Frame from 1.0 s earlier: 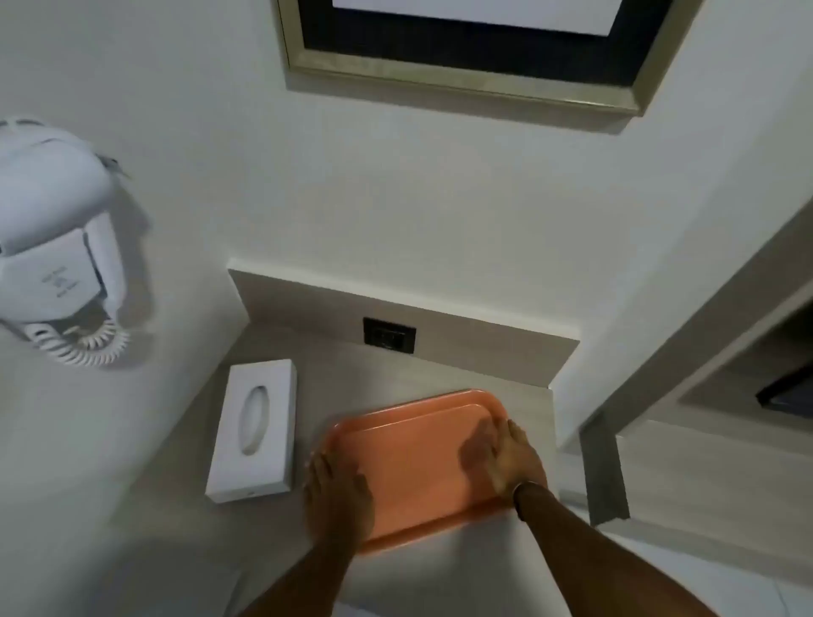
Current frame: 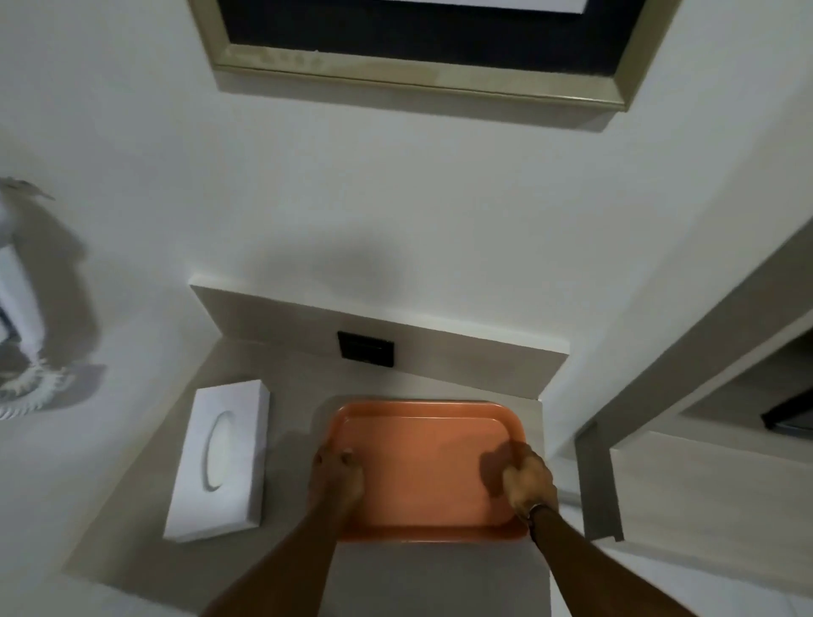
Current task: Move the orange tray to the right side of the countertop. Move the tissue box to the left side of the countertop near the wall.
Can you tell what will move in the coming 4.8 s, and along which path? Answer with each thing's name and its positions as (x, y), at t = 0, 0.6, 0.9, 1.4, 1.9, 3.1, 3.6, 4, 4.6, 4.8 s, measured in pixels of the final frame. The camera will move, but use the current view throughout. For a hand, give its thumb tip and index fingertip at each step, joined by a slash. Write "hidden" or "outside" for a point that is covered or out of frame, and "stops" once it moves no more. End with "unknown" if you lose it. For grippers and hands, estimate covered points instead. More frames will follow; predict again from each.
orange plastic tray: (427, 469) (443, 465) (442, 463) (442, 465) (449, 457) (455, 439) stops
white tissue box: (218, 457) (218, 457) (218, 457) (218, 457) (218, 457) (218, 457) (225, 454) (225, 447) (223, 391) (224, 389)
left hand: (345, 452)/(333, 445) (368, 428)/(360, 424) (373, 436)/(352, 415) (405, 561)/(398, 504) (410, 555)/(404, 498) (253, 529)/(229, 487) (192, 512)/(158, 481) (192, 508)/(166, 477) (192, 436)/(170, 412) (194, 435)/(172, 410)
right hand: (510, 472)/(512, 452) (527, 484)/(533, 460) (521, 495)/(545, 464) (459, 562)/(474, 512) (454, 560)/(474, 510) (315, 524)/(342, 473) (206, 512)/(255, 467) (214, 509)/(240, 476) (207, 437)/(232, 415) (208, 435)/(234, 414)

